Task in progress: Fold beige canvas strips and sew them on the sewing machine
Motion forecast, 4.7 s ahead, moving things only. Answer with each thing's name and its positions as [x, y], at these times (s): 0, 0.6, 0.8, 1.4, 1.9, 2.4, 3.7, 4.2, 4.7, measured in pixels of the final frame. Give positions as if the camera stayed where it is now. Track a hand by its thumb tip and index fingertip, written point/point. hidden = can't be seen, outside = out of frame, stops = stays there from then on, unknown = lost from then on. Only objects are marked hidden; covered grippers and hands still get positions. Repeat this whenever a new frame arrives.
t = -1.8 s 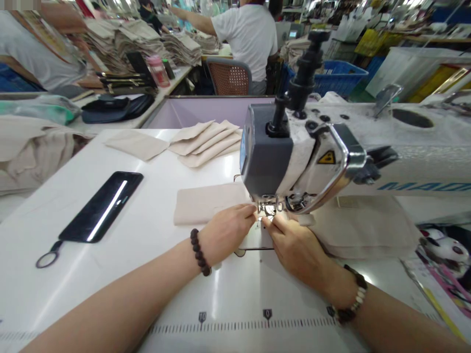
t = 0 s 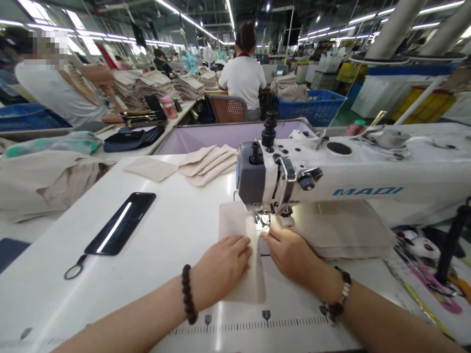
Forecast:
beige canvas strip: [240, 251] [245, 220] [244, 218] [245, 217] [244, 216] [240, 203] [221, 248] [221, 231] [218, 212]
left hand: [247, 259]/[251, 253] [251, 231]/[254, 227] [252, 230]/[254, 226] [251, 229]/[254, 223] [254, 247]/[254, 250] [255, 234]/[253, 238] [260, 262]/[259, 267] [253, 249]/[257, 253] [250, 228]/[256, 228]
right hand: [271, 244]/[264, 245] [270, 248]/[263, 247] [270, 246]/[262, 245] [270, 245]/[262, 242] [269, 249]/[263, 250] [271, 240]/[260, 233] [273, 258]/[268, 261] [269, 250]/[264, 251] [270, 239]/[259, 231]

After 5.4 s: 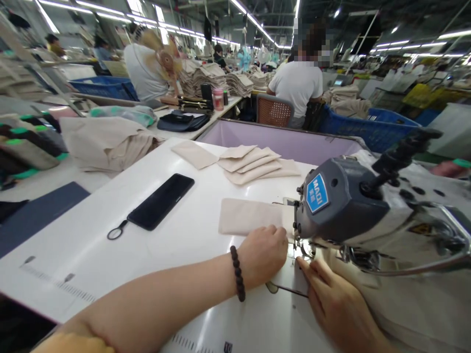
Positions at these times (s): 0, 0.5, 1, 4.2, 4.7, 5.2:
beige canvas strip: [255, 218] [258, 183] stops
beige canvas strip: hidden hidden [388, 295] [262, 294] [259, 294] [258, 293]
left hand: [281, 246]/[280, 245] [275, 237]/[274, 239] [280, 244]/[278, 247] [215, 285]/[226, 274] [213, 277]/[223, 269] [214, 275]/[221, 275]
right hand: [312, 280]/[298, 262] [333, 318]/[316, 306] [390, 305]/[388, 305] [309, 328]/[297, 303] [306, 316]/[297, 292] [305, 313]/[297, 292]

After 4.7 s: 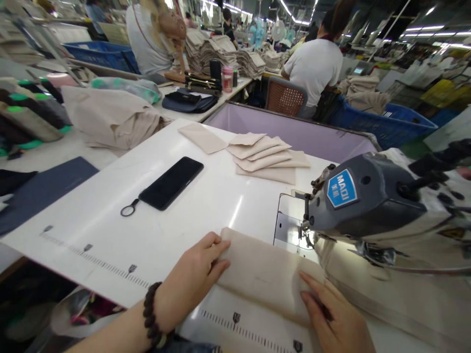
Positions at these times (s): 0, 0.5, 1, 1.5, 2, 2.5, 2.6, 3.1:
left hand: [223, 258]/[232, 251] [224, 256]/[229, 256] [228, 253]/[231, 244] [230, 254]/[230, 244] stops
right hand: [307, 296]/[299, 275] [306, 294]/[299, 275] [307, 288]/[296, 273] [308, 286]/[294, 269] [309, 287]/[297, 271] [311, 285]/[298, 271] [311, 285]/[298, 271] [308, 290]/[300, 273]

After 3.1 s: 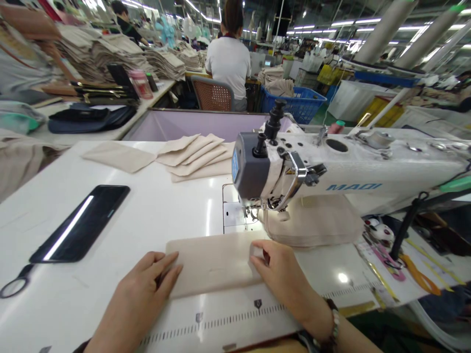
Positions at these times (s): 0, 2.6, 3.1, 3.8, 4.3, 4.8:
beige canvas strip: [215, 264] hidden hidden [221, 236] [233, 225] [238, 215]

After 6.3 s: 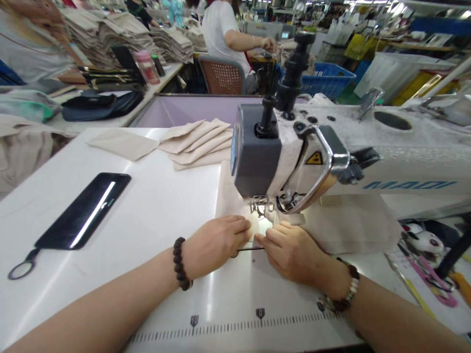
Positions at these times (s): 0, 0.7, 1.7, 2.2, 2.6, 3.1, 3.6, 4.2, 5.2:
beige canvas strip: [238, 203] [234, 186] [206, 244] [205, 227] [206, 205] [207, 195] [220, 164] [238, 229] [241, 208]
left hand: [249, 243]/[251, 243] [247, 219]/[248, 220] [255, 259]/[249, 247] [248, 243]/[250, 249] unknown
right hand: [264, 243]/[262, 246] [268, 233]/[257, 222] [267, 237]/[260, 236] [267, 245]/[264, 248] [267, 232]/[256, 222] [268, 233]/[257, 224] [270, 237]/[256, 232] [270, 245]/[261, 245] [267, 240]/[258, 237]

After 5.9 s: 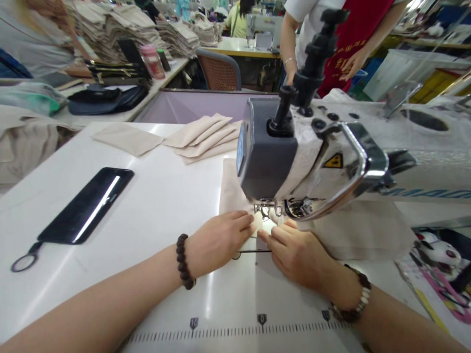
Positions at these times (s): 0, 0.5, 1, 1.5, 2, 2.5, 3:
beige canvas strip: [240, 199] [236, 185] [232, 183] [209, 243] [212, 222] [210, 198] [217, 174]
left hand: [251, 238]/[255, 239] [252, 219]/[248, 224] [252, 219]/[249, 217] [252, 260]/[251, 262] [250, 241]/[256, 238] [250, 216]/[255, 215] [230, 209]/[234, 198]
right hand: [271, 242]/[262, 239] [270, 234]/[259, 223] [272, 234]/[260, 224] [273, 248]/[271, 255] [272, 240]/[262, 236] [273, 236]/[260, 230] [271, 236]/[257, 222]

